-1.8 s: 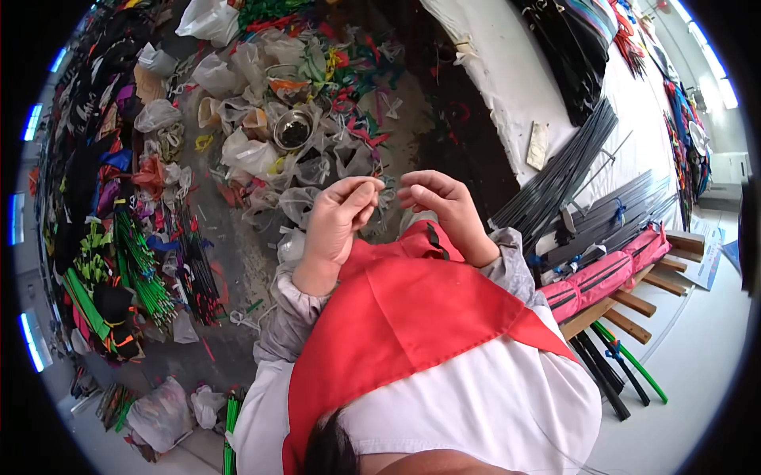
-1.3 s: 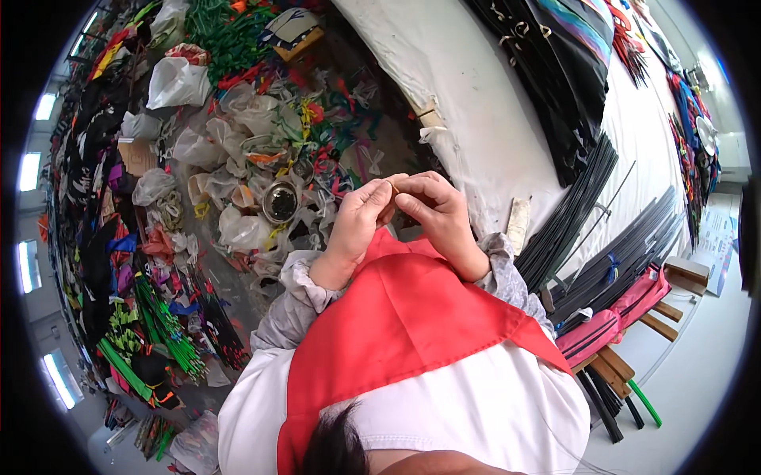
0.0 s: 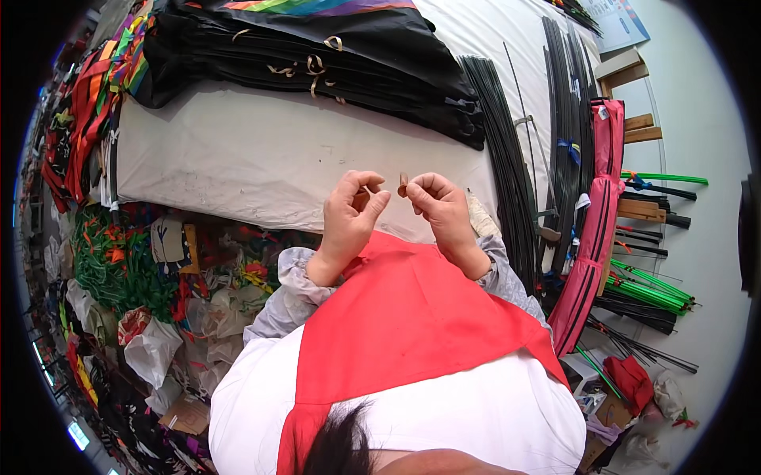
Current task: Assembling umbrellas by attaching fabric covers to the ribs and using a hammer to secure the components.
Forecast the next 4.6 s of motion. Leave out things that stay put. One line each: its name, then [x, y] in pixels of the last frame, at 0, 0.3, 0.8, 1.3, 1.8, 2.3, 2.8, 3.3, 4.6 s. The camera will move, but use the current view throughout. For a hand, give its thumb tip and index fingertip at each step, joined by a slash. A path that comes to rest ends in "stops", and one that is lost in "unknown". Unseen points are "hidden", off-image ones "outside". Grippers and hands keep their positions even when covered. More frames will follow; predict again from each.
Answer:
left hand: [379, 198]/[380, 187] [398, 199]/[400, 186] [408, 196]/[407, 180] [420, 208]/[417, 189] [422, 204]/[423, 196] [419, 181]/[449, 211] [413, 187]/[422, 207] [385, 166]/[434, 183] [415, 197]/[419, 204]
right hand: [411, 187]/[408, 188] [409, 195]/[406, 197] [424, 184]/[420, 191] [431, 202]/[428, 207] [415, 228]/[418, 230] [434, 210]/[436, 204] [425, 231]/[421, 229] [439, 204]/[438, 200] [432, 198]/[426, 199]

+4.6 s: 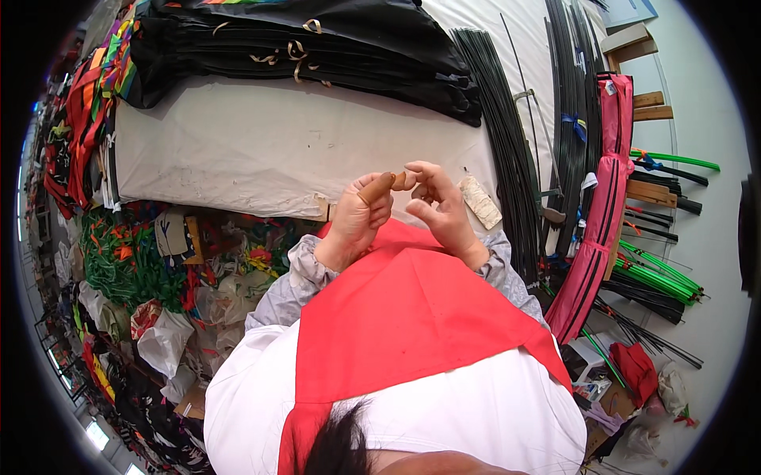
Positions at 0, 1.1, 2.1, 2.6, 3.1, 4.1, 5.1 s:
stack of black rainbow fabric covers: [303, 42] [303, 42] [303, 42] [295, 0] [285, 24] [302, 39] [293, 20]
thin black rod: hidden hidden hidden hidden hidden [459, 21] [384, 25]
left hand: [391, 183]/[395, 190] [386, 187]/[383, 179] [381, 211]/[375, 212] [303, 109]/[308, 118] [280, 78]/[285, 80] [253, 97]/[257, 106] [285, 38]/[282, 43]
right hand: [409, 184]/[402, 185] [407, 184]/[404, 183] [398, 195]/[398, 195] [409, 20]/[435, 13] [391, 13]/[404, 15] [462, 39]/[469, 43] [461, 63]/[456, 62]

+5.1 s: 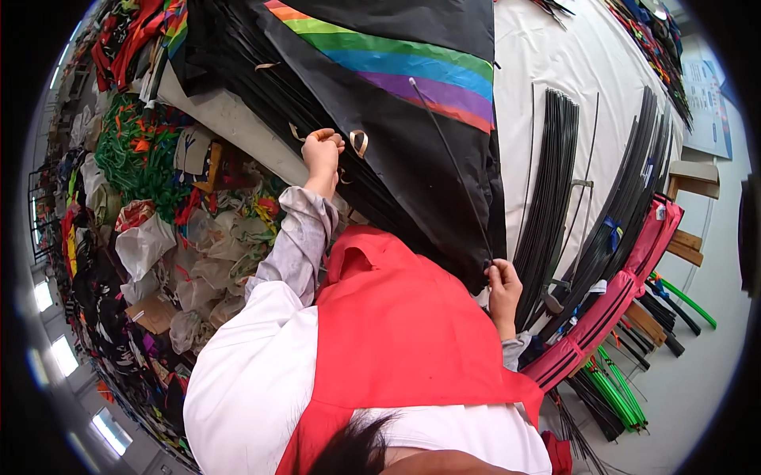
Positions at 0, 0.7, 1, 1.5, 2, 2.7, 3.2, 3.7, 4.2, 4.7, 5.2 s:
black rainbow fabric cover: [398, 83] [398, 83] [389, 87] [395, 84] [392, 82] [391, 82] [396, 70] [444, 82] [426, 64] stops
thin black rod: [453, 166] [498, 145] [442, 203] [422, 218] [419, 214] [423, 204] [463, 175] hidden hidden hidden hidden
thin black rod: hidden hidden hidden hidden hidden hidden hidden hidden [617, 143] [435, 129] [411, 176]
left hand: [339, 135]/[335, 134] [334, 138]/[333, 130] [357, 140]/[355, 141] [369, 129]/[370, 144] [371, 133]/[370, 145] [378, 135]/[376, 146] [397, 116]/[396, 122] [410, 116]/[405, 107] [322, 109]/[320, 110] [355, 93]/[350, 99] [318, 123]/[313, 128]
right hand: [494, 270]/[492, 265] [503, 242]/[497, 244] [484, 293]/[481, 300] [470, 306]/[468, 313] [468, 301]/[466, 309] [474, 270]/[472, 279] [554, 230]/[552, 228] [551, 193]/[554, 195] [587, 226]/[589, 222] [478, 235]/[474, 233] [470, 257]/[468, 262]

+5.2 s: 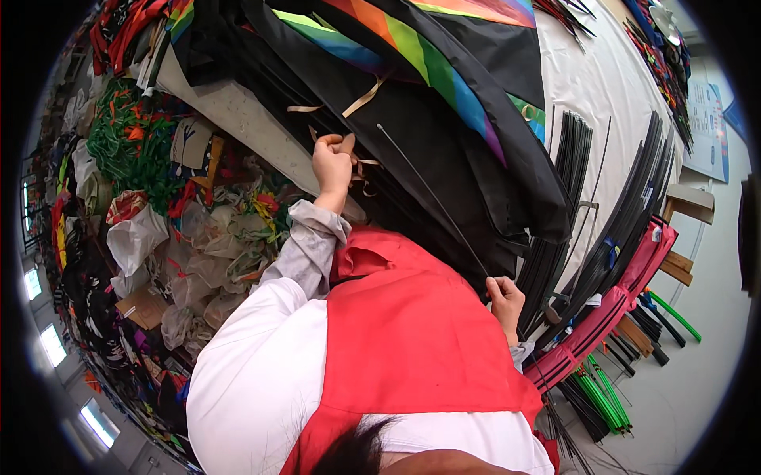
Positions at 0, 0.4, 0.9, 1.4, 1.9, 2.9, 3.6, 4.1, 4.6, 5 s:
black rainbow fabric cover: [410, 131] [410, 131] [409, 129] [412, 127] [409, 110] [462, 109] stops
black rainbow fabric cover: hidden hidden hidden hidden hidden [450, 147] [450, 147] [411, 150] [412, 144] [412, 144]
thin black rod: [436, 199] [423, 206] [420, 205] [420, 207] [440, 194] hidden hidden hidden hidden hidden
thin black rod: hidden hidden hidden hidden hidden hidden [612, 214] [460, 212] [447, 212] [447, 210]
left hand: [349, 136]/[340, 141] [353, 123]/[353, 132] [352, 115]/[354, 131] [360, 115]/[357, 133] [368, 110]/[365, 124] [381, 152]/[374, 148] [440, 187]/[439, 171] [369, 122]/[364, 125] [382, 119]/[384, 128] [385, 116]/[386, 130]
right hand: [491, 281]/[488, 285] [484, 287]/[483, 293] [481, 287]/[480, 291] [482, 284]/[479, 292] [537, 286]/[524, 299] [555, 238]/[557, 239] [568, 292]/[567, 292] [512, 296]/[508, 300] [504, 293]/[501, 298] [503, 293]/[500, 298]

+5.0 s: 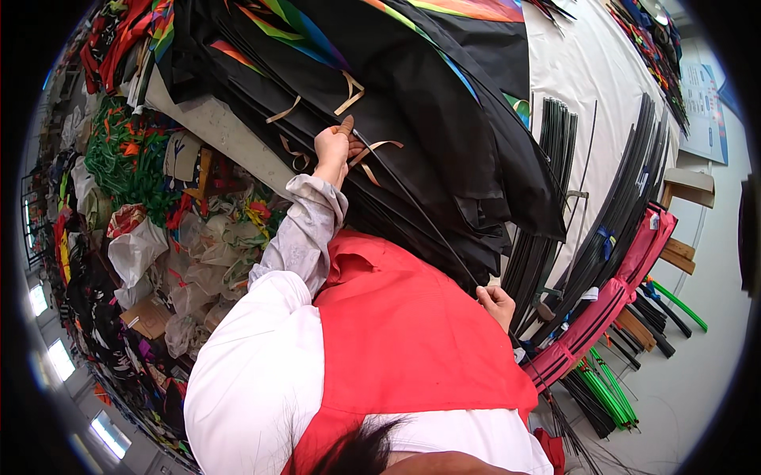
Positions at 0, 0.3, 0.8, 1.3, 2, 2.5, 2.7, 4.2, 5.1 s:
black rainbow fabric cover: [375, 142] [374, 144] [373, 150] [373, 150] [381, 145] [381, 143] [380, 141] [378, 103] [443, 86]
thin black rod: [420, 208] [420, 209] [402, 218] [375, 217] [418, 208] [414, 205] [412, 203] [425, 176] hidden
left hand: [349, 118]/[352, 131] [339, 122]/[350, 137] [324, 133]/[342, 136] [316, 149]/[341, 143] [345, 122]/[348, 128] [351, 120]/[353, 132] [355, 119]/[355, 133] [362, 101]/[363, 110] [492, 187]/[503, 159]
right hand: [482, 290]/[480, 296] [483, 293]/[481, 299] [478, 302]/[476, 308] [472, 314]/[469, 317] [474, 290]/[472, 292] [471, 286]/[470, 288] [470, 284]/[467, 286] [497, 244]/[495, 248] [541, 246]/[545, 245]

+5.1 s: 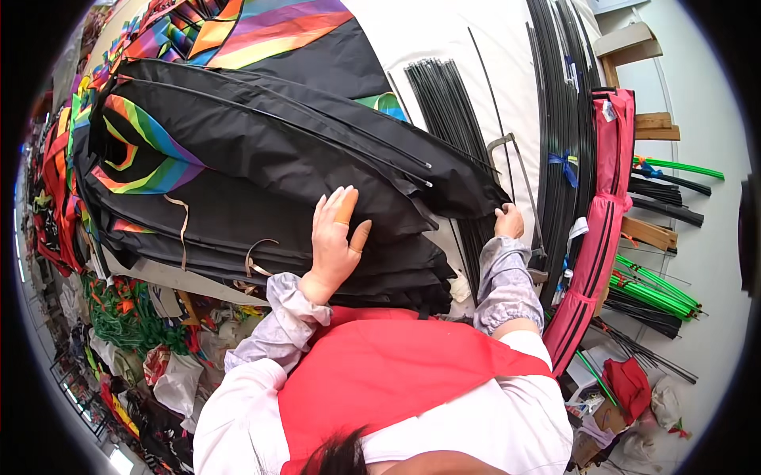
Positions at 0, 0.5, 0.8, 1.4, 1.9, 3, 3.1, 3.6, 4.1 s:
thin black rod: hidden hidden hidden hidden [543, 175] [569, 313] [573, 315] [366, 295] [312, 262]
left hand: [368, 225]/[359, 193] [364, 245]/[358, 218] [363, 244]/[358, 217] [364, 235]/[362, 208] [335, 257]/[325, 231] [254, 281]/[247, 271] [237, 270]/[235, 263] [196, 227]/[200, 226] [201, 217]/[210, 223]
right hand: [499, 212]/[503, 208] [498, 218]/[504, 215] [502, 226]/[509, 223] [509, 225]/[512, 226] [544, 267]/[540, 272] [479, 266]/[488, 270] [486, 266]/[496, 271] [384, 310]/[387, 314] [296, 259]/[306, 260]

